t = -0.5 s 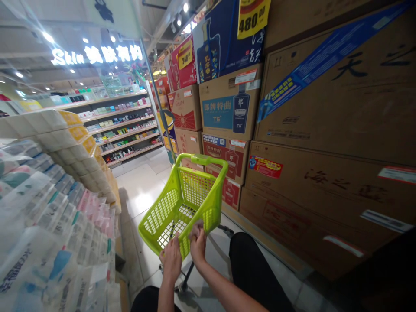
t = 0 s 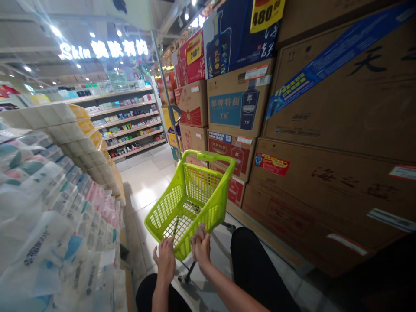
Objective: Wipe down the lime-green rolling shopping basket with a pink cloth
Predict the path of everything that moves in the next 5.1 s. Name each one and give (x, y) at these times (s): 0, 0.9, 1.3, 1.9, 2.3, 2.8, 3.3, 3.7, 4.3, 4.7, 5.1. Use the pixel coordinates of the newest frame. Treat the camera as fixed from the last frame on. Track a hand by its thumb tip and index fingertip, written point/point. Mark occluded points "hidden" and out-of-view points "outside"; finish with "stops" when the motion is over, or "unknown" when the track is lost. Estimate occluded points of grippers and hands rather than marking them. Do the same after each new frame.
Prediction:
lime-green rolling shopping basket: (188, 204) (190, 199) (188, 204) (187, 203) (187, 202) (191, 203) (189, 204) (188, 199) (187, 201) (185, 199) (182, 198)
pink cloth: (198, 233) (183, 245) (189, 232) (189, 229) (212, 190) (215, 184) (209, 193) (208, 209) (208, 226) (208, 227) (197, 231)
left hand: (170, 241)/(176, 235) (159, 246)/(169, 232) (166, 244)/(172, 234) (177, 245)/(179, 248) (181, 245)/(183, 247) (177, 248)/(173, 242) (194, 251)/(190, 252) (199, 247)/(195, 248) (191, 244)/(186, 244) (200, 240)/(197, 239) (187, 244)/(186, 226)
right hand: (198, 232)/(200, 224) (183, 258)/(184, 251) (193, 237)/(185, 228) (194, 231)/(188, 222) (212, 193)/(210, 194) (213, 194)/(211, 194) (210, 200)/(205, 197) (209, 218)/(203, 217) (213, 231)/(202, 222) (216, 237)/(206, 226) (206, 241)/(195, 228)

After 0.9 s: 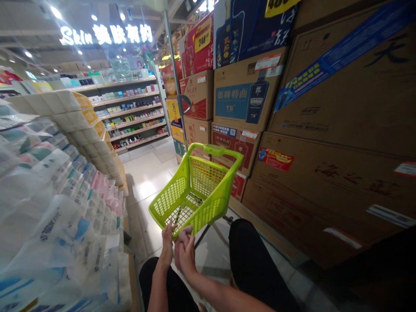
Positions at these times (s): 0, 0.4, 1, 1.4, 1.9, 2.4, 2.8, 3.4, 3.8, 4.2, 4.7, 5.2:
lime-green rolling shopping basket: (193, 192) (191, 197) (189, 196) (190, 194) (194, 195) (191, 197) (191, 192) (190, 194) (188, 192) (185, 191) (182, 191) (179, 184)
pink cloth: (185, 235) (191, 223) (191, 220) (215, 184) (217, 178) (212, 187) (210, 201) (209, 217) (209, 219) (198, 222) (192, 224) (213, 192)
left hand: (162, 234)/(171, 222) (169, 233)/(174, 225) (179, 234)/(180, 237) (182, 234)/(184, 237) (179, 237)/(175, 231) (195, 240)/(191, 241) (200, 237)/(196, 238) (192, 234)/(188, 234) (201, 231)/(198, 230) (189, 234)/(188, 217) (182, 236)/(182, 214) (182, 223)/(188, 202)
right hand: (184, 247)/(185, 240) (195, 228)/(187, 219) (196, 222)/(190, 213) (215, 187)/(213, 188) (215, 188)/(213, 188) (212, 194)/(207, 191) (211, 211)/(205, 209) (214, 223)/(204, 214) (217, 229)/(208, 218) (208, 232)/(197, 220) (200, 234)/(191, 222) (207, 199)/(203, 195)

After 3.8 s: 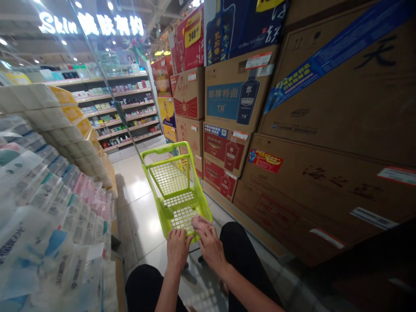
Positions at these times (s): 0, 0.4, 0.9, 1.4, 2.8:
lime-green rolling shopping basket: (177, 194) (174, 193) (170, 193) (168, 185) (159, 186)
pink cloth: (198, 222) (187, 226) (180, 228) (203, 193) (198, 190)
left hand: (190, 235)/(187, 233) (177, 238)/(177, 221) (170, 240)/(170, 218) (171, 226)/(178, 204) (165, 226)/(174, 210)
right hand: (206, 232)/(197, 221) (196, 235)/(186, 223) (189, 238)/(180, 226) (197, 200)/(193, 196) (193, 197)/(189, 194)

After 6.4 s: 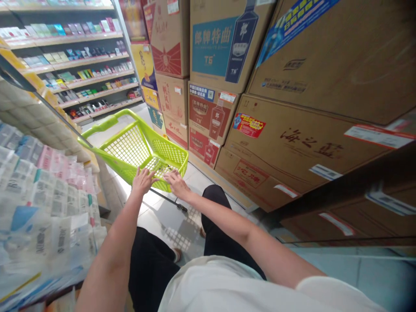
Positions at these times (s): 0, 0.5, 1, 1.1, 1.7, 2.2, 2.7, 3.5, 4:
lime-green rolling shopping basket: (140, 153) (138, 158) (135, 163) (135, 163) (133, 166) stops
pink cloth: (170, 176) (187, 172) (182, 179) (183, 175) (182, 164) (184, 165) (170, 166) (165, 167) (162, 170)
left hand: (158, 176)/(156, 173) (170, 172)/(166, 169) (166, 175)/(172, 170) (167, 175)/(172, 169) (158, 176)/(163, 168) (161, 176)/(169, 167) (154, 176)/(156, 169) (141, 177)/(142, 170) (143, 179)/(144, 170)
right hand: (174, 178)/(168, 173) (186, 178)/(186, 166) (178, 174)/(181, 167) (182, 174)/(185, 166) (181, 173)/(177, 163) (184, 172)/(180, 159) (178, 170)/(174, 160) (167, 170)/(165, 165) (168, 172)/(163, 167)

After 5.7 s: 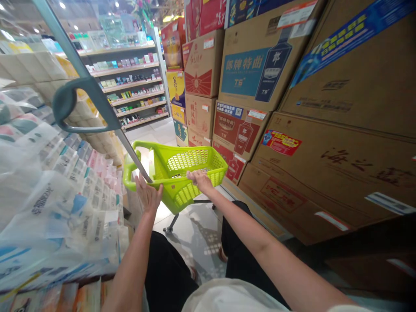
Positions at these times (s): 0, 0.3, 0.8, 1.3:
lime-green rolling shopping basket: (177, 172) (181, 172) (185, 171) (186, 173)
pink cloth: (194, 175) (210, 171) (207, 173) (194, 177)
left hand: (162, 185)/(146, 175) (165, 182)/(149, 173) (163, 180)/(150, 174) (156, 184)/(157, 174)
right hand: (199, 179)/(196, 177) (207, 173)/(205, 174) (207, 176)/(203, 175) (193, 181)/(187, 172)

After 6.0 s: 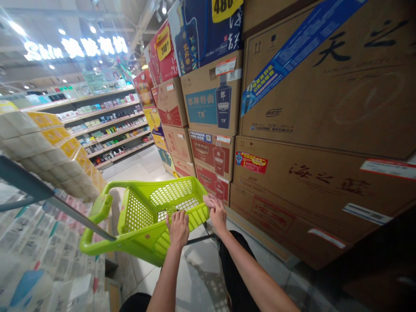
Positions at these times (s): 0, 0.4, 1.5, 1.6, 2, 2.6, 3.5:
lime-green rolling shopping basket: (153, 215) (153, 217) (158, 215) (156, 217) (161, 213) (162, 211) (159, 214)
pink cloth: hidden (209, 201) (182, 213) (190, 209) (178, 212) (153, 224) (167, 226)

